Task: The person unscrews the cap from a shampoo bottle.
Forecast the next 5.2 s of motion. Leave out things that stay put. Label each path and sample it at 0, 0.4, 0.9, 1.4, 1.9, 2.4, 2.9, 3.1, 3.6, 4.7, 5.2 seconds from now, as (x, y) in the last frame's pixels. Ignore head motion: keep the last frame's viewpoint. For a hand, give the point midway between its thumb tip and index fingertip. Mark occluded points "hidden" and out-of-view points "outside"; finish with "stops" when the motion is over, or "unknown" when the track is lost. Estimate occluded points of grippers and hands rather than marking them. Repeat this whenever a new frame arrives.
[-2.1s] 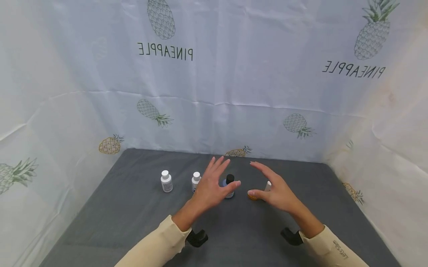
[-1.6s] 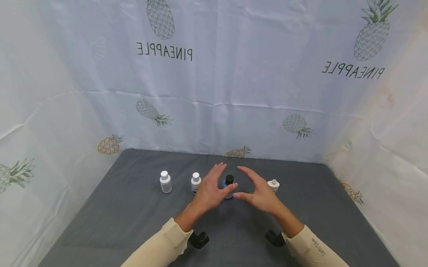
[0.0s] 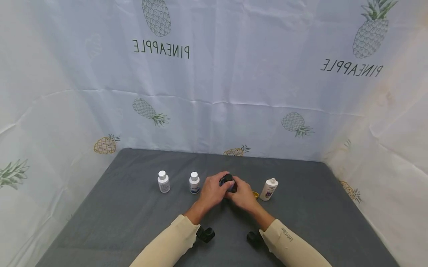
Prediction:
blue shampoo bottle: (230, 188) (230, 187) (231, 186) (233, 183) (237, 182) stops
black bottle cap: (228, 178) (227, 177) (229, 175) (231, 172) (233, 168) stops
left hand: (231, 180) (231, 180) (233, 177) (236, 174) (238, 170) (239, 169) (240, 167) (240, 166) (235, 165) (235, 167) (237, 169)
right hand: (225, 188) (225, 188) (225, 187) (229, 185) (232, 183) (233, 180) (234, 179) (232, 180) stops

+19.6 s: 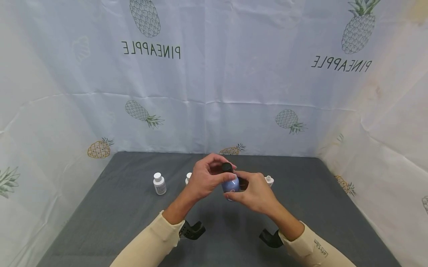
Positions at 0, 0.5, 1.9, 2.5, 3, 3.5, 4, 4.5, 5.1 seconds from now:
blue shampoo bottle: (231, 185) (231, 184) (234, 182) (234, 181) (233, 182) (233, 181) (234, 178) (235, 175) (235, 174)
black bottle cap: (227, 168) (226, 165) (225, 167) (223, 168) (220, 169) (219, 169) stops
left hand: (233, 173) (230, 167) (224, 169) (226, 170) (225, 172) (223, 172) (222, 172) (220, 172) (223, 174)
right hand: (227, 187) (227, 187) (230, 184) (230, 184) (229, 185) (229, 183) (230, 179) (232, 175) (232, 174)

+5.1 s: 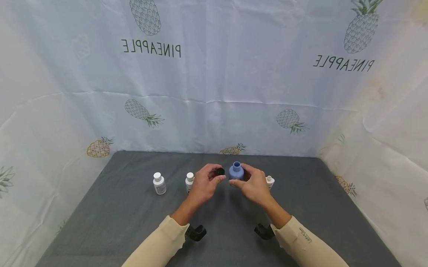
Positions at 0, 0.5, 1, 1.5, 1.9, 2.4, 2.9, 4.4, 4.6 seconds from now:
blue shampoo bottle: (236, 174) (236, 176) (234, 179) (233, 183) stops
black bottle cap: (219, 172) (220, 175) (218, 178) (216, 181) (217, 182) (218, 185) (218, 187) stops
left hand: (224, 174) (223, 176) (222, 180) (220, 182) (220, 184) (221, 186) (222, 190) (220, 173) (216, 171)
right hand: (233, 174) (233, 176) (232, 180) (231, 183) (231, 184) (231, 186) (233, 186) (229, 173) (226, 173)

